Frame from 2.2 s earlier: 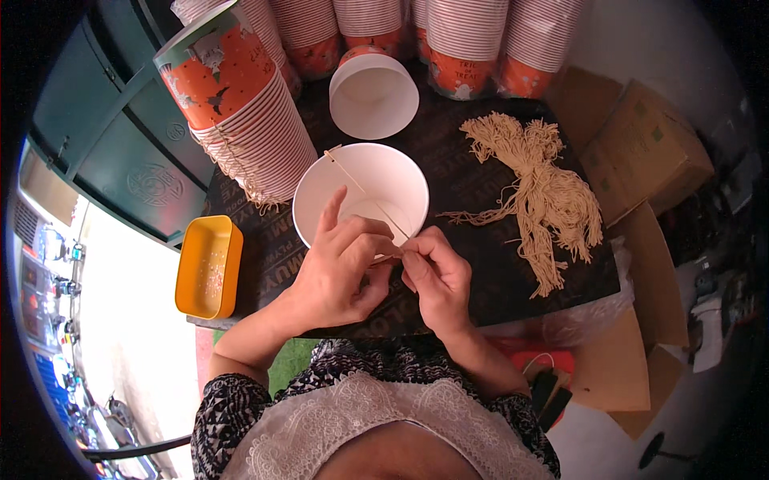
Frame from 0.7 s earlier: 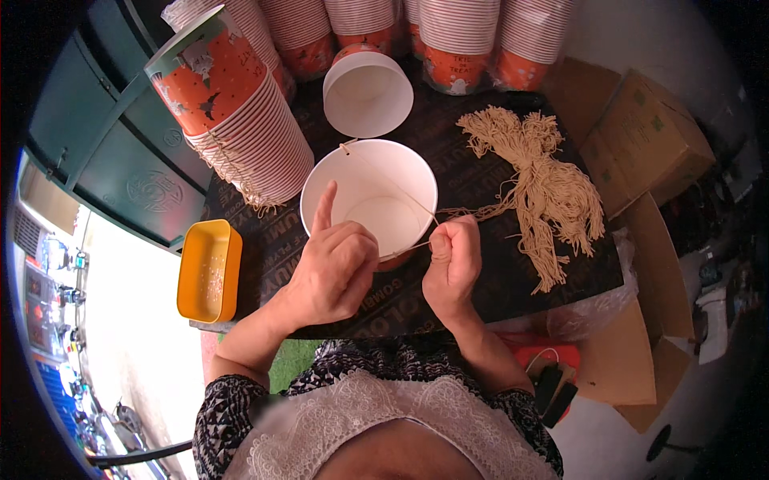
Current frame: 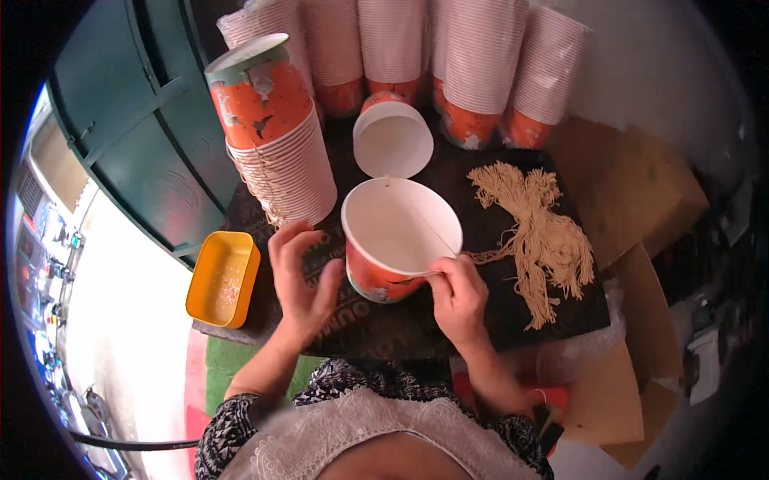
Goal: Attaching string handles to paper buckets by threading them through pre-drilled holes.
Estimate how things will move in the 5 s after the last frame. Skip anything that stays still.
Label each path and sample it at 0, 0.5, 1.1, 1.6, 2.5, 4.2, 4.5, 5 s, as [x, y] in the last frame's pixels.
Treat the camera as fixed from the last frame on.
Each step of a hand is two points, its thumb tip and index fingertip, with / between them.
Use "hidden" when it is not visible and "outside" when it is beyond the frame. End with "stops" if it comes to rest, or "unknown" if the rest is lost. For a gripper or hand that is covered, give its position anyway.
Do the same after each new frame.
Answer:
orange Halloween paper bucket: [399, 238] [352, 222] [115, 159] [199, 47] [258, 77] hidden [263, 88] [261, 89]
left hand: [336, 266]/[319, 238] [318, 309]/[305, 309] [81, 196]/[81, 192] [149, 43]/[149, 38] [229, 42]/[229, 39] unknown
right hand: [431, 272]/[436, 265] [413, 275]/[409, 276] [440, 285]/[428, 282] [444, 289]/[434, 289] [443, 292]/[433, 291] [443, 294]/[434, 293] [442, 295]/[433, 295] [448, 219]/[448, 214]

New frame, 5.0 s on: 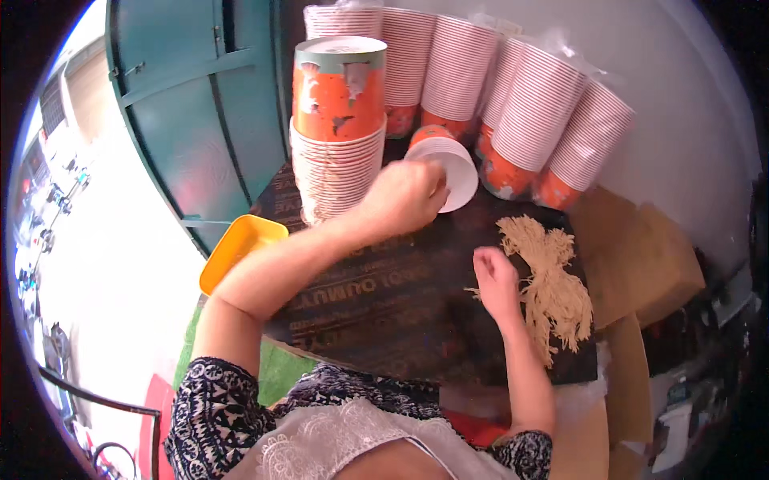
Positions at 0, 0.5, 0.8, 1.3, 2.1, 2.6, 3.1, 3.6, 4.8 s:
orange Halloween paper bucket: [449, 176] [440, 182] [447, 186] [454, 193] [412, 251] [408, 267] [406, 269] [404, 275] [433, 272]
left hand: [439, 187]/[429, 181] [409, 178]/[402, 173] [412, 187]/[406, 185] [414, 196]/[407, 183] [408, 298]/[406, 214] [407, 313]/[426, 247] [393, 303]/[400, 263] [400, 310]/[408, 276] [403, 312]/[404, 304]
right hand: [477, 260]/[478, 255] [470, 195]/[479, 193] [473, 193]/[481, 196] [482, 200]/[483, 193] [456, 263]/[447, 279] [465, 283]/[448, 282] [431, 322]/[433, 319] [432, 312]/[429, 304] [405, 320]/[413, 316]

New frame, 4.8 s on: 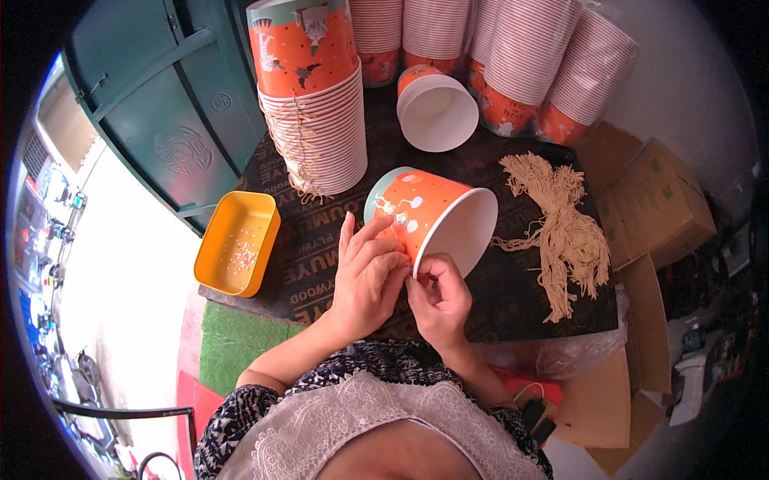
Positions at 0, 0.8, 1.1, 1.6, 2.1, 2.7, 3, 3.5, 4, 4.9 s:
orange Halloween paper bucket: [430, 221] [425, 218] [416, 220] [405, 224] [403, 263] [407, 233] [404, 234] [404, 232] [414, 223] [403, 207]
left hand: [404, 269]/[404, 260] [340, 250]/[338, 244] [233, 234]/[231, 230] [266, 225]/[262, 195] [414, 303]/[400, 208] [413, 275]/[413, 250] [413, 272]/[413, 263] [411, 276]/[414, 266] [409, 274]/[409, 266] [220, 233]/[219, 225]
right hand: [408, 277]/[415, 272] [421, 279]/[426, 276] [434, 280]/[440, 277] [431, 287]/[433, 281] [467, 282]/[445, 271] [436, 280]/[434, 265] [429, 281]/[428, 267] [422, 282]/[424, 269] [411, 281]/[417, 276] [409, 262]/[408, 251]

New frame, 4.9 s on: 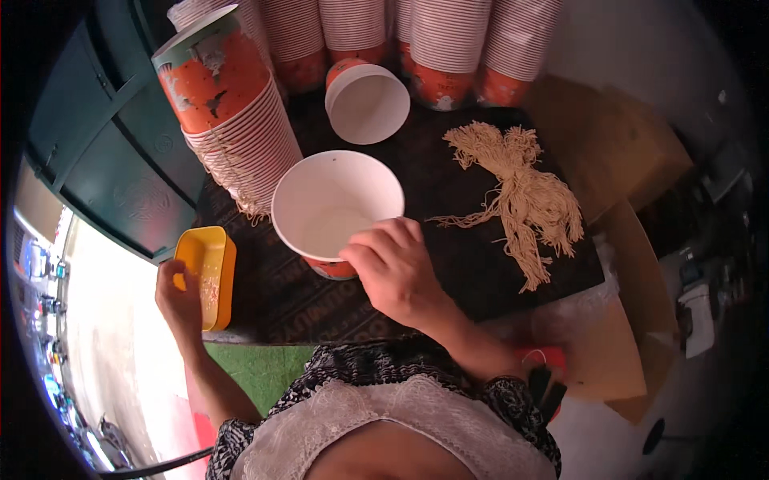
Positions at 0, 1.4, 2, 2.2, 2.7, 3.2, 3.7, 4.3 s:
tan twine string: hidden [459, 258] [454, 254] [447, 259] [432, 270] [444, 257] stops
left hand: [184, 273]/[181, 266] [303, 260]/[301, 246] [357, 293]/[358, 277] [376, 300]/[371, 291] [343, 275]/[334, 281] [306, 265]/[301, 275] [305, 258]/[301, 262] [356, 245]/[365, 239]
right hand: [356, 265]/[350, 254] [394, 329]/[400, 325] [395, 279]/[387, 255] [386, 284]/[379, 260] [366, 294]/[372, 301] [373, 261]/[383, 269] [371, 251]/[379, 258] [370, 243]/[377, 247]

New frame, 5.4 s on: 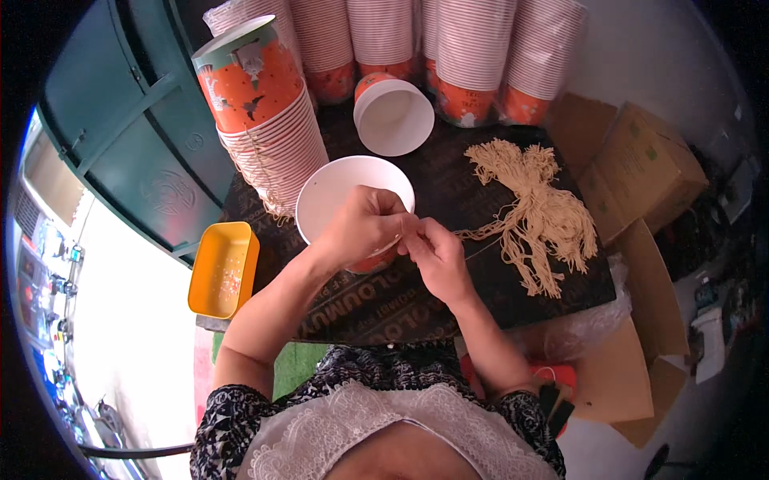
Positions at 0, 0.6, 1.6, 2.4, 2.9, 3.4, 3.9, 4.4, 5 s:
orange Halloween paper bucket: [356, 211] [362, 210] [367, 210] [365, 209] [363, 207] [365, 203] [367, 202] stops
tan twine string: [469, 256] [415, 228] [416, 207] [411, 205] [409, 204] [411, 214] stops
left hand: [414, 227]/[407, 237] [413, 226]/[411, 223] [412, 225]/[410, 223] [409, 225]/[405, 219] [402, 214]/[403, 203] [405, 224]/[397, 216] [404, 222]/[394, 214] [403, 222]/[396, 215] [395, 213]/[393, 214]
right hand: [407, 234]/[403, 238] [429, 216]/[421, 223] [428, 215]/[429, 209] [422, 219]/[425, 212] [423, 213]/[416, 200] [417, 216]/[406, 204] [420, 219]/[418, 211] [413, 220]/[411, 213] [423, 239]/[423, 237]

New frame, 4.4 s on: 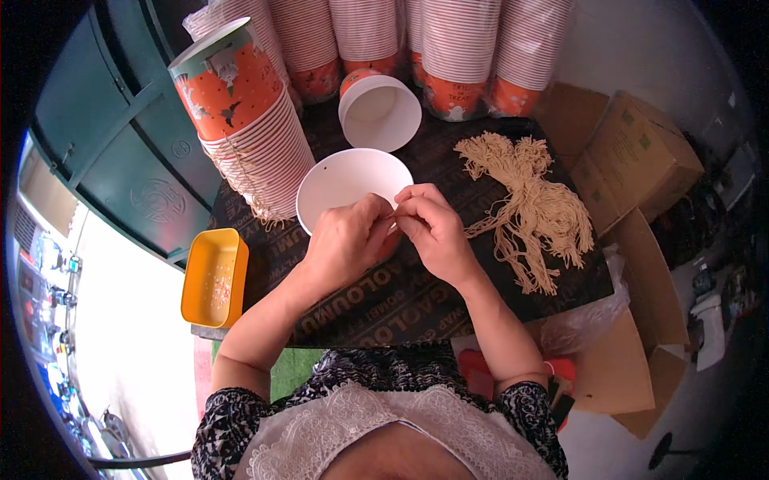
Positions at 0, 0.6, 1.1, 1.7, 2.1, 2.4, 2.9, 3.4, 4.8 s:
tan twine string: [395, 215] [399, 218] [402, 225] [396, 222] [396, 224] [397, 223] [395, 222] [400, 217] [416, 220]
left hand: [390, 224]/[382, 216] [381, 215]/[379, 215] [376, 210]/[377, 208] [385, 229]/[381, 223] [388, 224]/[386, 218] [390, 222]/[386, 223] [383, 212]/[384, 212] [391, 226]/[389, 218] [383, 218]/[375, 221]
right hand: [400, 221]/[398, 214] [410, 241]/[411, 239] [416, 228]/[417, 228] [401, 216]/[406, 213] [400, 217]/[404, 213] [401, 224]/[403, 219] [405, 225]/[401, 226] [406, 224]/[403, 224] [440, 229]/[443, 217]

